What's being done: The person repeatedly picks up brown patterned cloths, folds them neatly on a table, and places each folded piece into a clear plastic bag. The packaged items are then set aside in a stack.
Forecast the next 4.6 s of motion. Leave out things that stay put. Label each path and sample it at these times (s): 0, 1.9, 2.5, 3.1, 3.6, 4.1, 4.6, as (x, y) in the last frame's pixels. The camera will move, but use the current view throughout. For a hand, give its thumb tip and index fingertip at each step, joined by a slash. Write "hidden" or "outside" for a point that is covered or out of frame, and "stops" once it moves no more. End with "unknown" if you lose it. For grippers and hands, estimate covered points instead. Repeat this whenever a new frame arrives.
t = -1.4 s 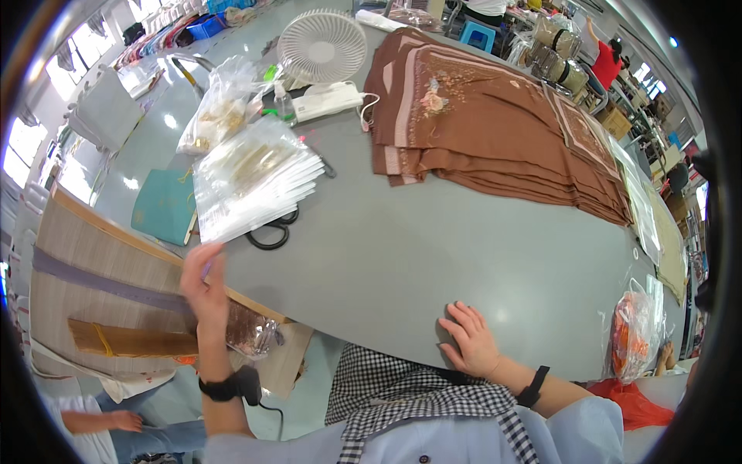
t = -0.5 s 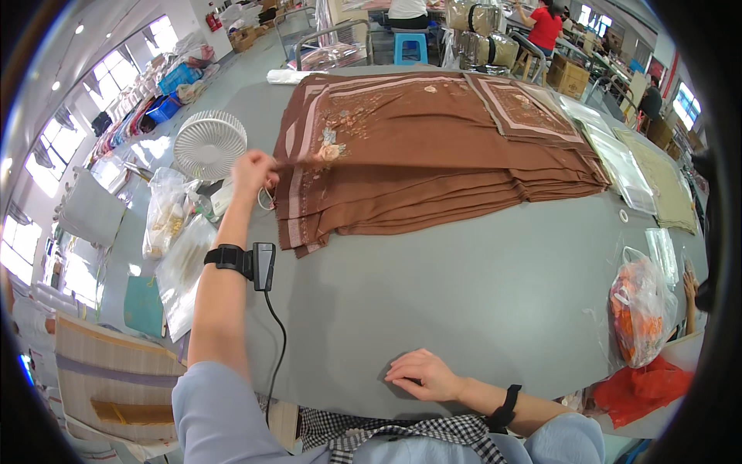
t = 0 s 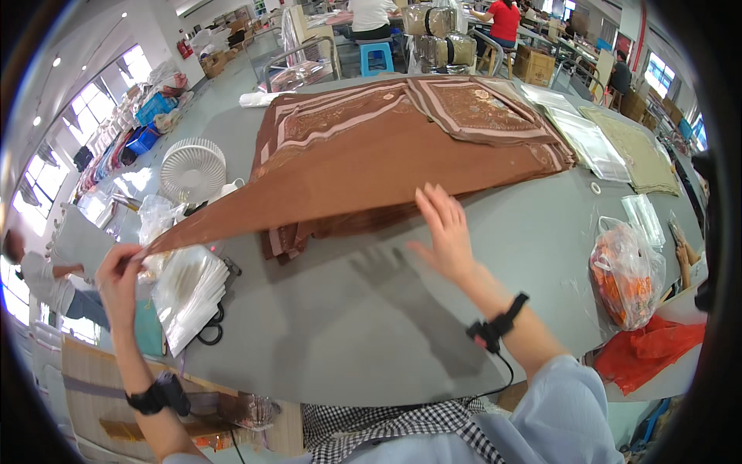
brown floral scarf: (359, 168) (293, 139) (371, 348) (369, 319) (376, 354) (382, 330) (355, 340)
left hand: (135, 259)/(136, 253) (48, 217)/(55, 206) (250, 431)/(252, 416) (281, 386)/(269, 359) (232, 369)/(237, 363) (316, 337)/(316, 319) (345, 357)/(337, 339)
right hand: (416, 245)/(418, 204) (652, 64)/(627, 30) (560, 376)/(549, 370) (504, 340)/(487, 323) (543, 304)/(539, 303) (507, 274)/(522, 256) (396, 324)/(394, 288)

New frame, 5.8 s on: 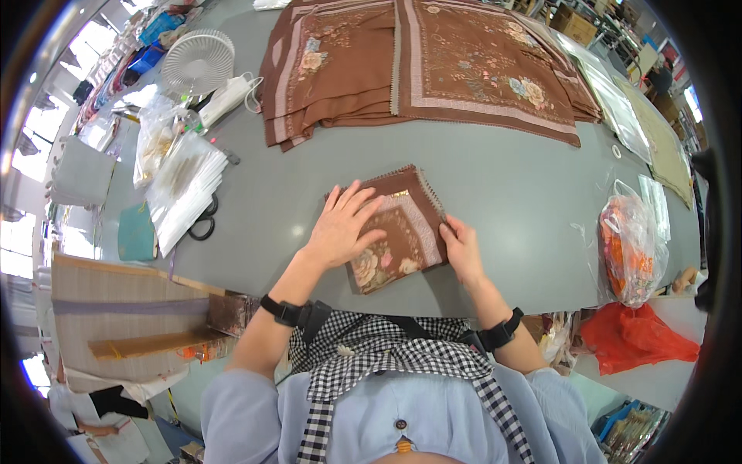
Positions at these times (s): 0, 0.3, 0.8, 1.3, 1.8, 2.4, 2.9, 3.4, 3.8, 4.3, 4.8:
brown floral scarf: (392, 230) (389, 248) (409, 240) (426, 230) (416, 252) (396, 263) (411, 273) (370, 246) (346, 237) (338, 250) (318, 237)
clear plastic bag: (182, 183) (182, 183) (182, 183) (188, 181) (330, 215) (320, 209) (342, 209) (322, 213) (315, 215) (322, 236) (317, 237)
left hand: (381, 232)/(376, 196) (373, 281)/(362, 249) (303, 235)/(310, 230) (182, 178)/(185, 174) (367, 259)/(368, 252) (328, 266)/(326, 257) (337, 271)/(336, 245) (350, 275)/(358, 247) (346, 275)/(349, 244) (399, 316)/(387, 281) (341, 238)/(336, 208)
right hand: (439, 224)/(434, 214) (422, 220)/(415, 204) (381, 238)/(368, 215) (401, 220)/(388, 203) (380, 241)/(371, 223) (365, 257)/(351, 240) (370, 263)/(357, 247) (334, 243)/(321, 219) (388, 289)/(359, 276) (369, 290)/(349, 280) (355, 294)/(329, 277)

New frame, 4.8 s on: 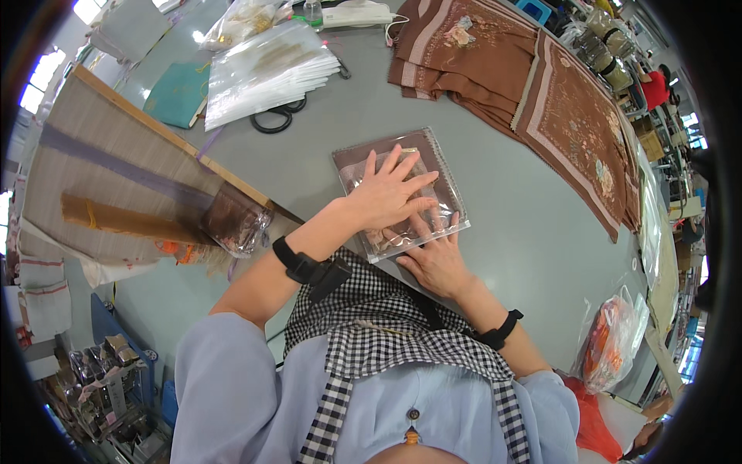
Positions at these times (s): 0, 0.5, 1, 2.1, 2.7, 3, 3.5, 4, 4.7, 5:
brown floral scarf: (400, 195) (401, 189) (385, 196) (374, 240) (220, 218) (230, 214) hidden hidden hidden (239, 226)
clear plastic bag: (400, 194) (402, 189) (388, 200) (370, 244) (218, 218) (229, 214) hidden hidden hidden (243, 230)
brown floral scarf: (527, 84) (527, 84) (527, 84) (527, 84) (527, 84) (527, 84) (527, 84) (540, 81) (505, 70) (502, 94)
left hand: (430, 209)/(434, 178) (421, 208)/(427, 175) (407, 244)/(411, 207) (330, 253)/(344, 252) (208, 236)/(209, 229) (237, 250)/(228, 241) (414, 68)/(418, 65) (401, 24)/(405, 24) (445, 157)/(454, 152) (563, 209)/(551, 200)
right hand: (400, 266)/(387, 238) (372, 271)/(364, 237) (445, 256)/(442, 233) (400, 244)/(401, 210) (426, 253)/(426, 223) (426, 260)/(428, 229) (427, 253)/(424, 234) (622, 167)/(617, 168) (590, 92)/(566, 40) unknown

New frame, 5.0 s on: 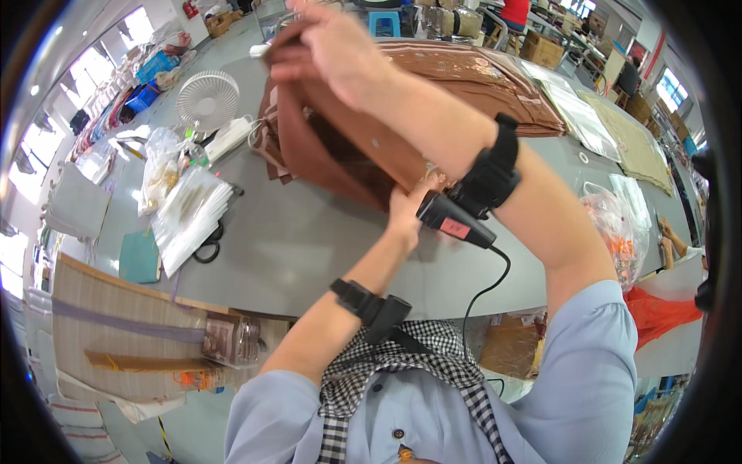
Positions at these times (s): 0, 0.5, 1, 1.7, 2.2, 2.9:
brown floral scarf: (342, 133) (351, 128) (368, 163) (341, 120) (364, 248) (367, 247)
left hand: (431, 181)/(429, 181) (84, 102)/(92, 95) (163, 69)/(170, 62) (97, 201)/(99, 192) (244, 318)/(241, 311) (254, 323)/(247, 304)
right hand: (307, 30)/(282, 1) outside outside (632, 134)/(607, 111) (532, 269)/(528, 269) (516, 275)/(507, 271)

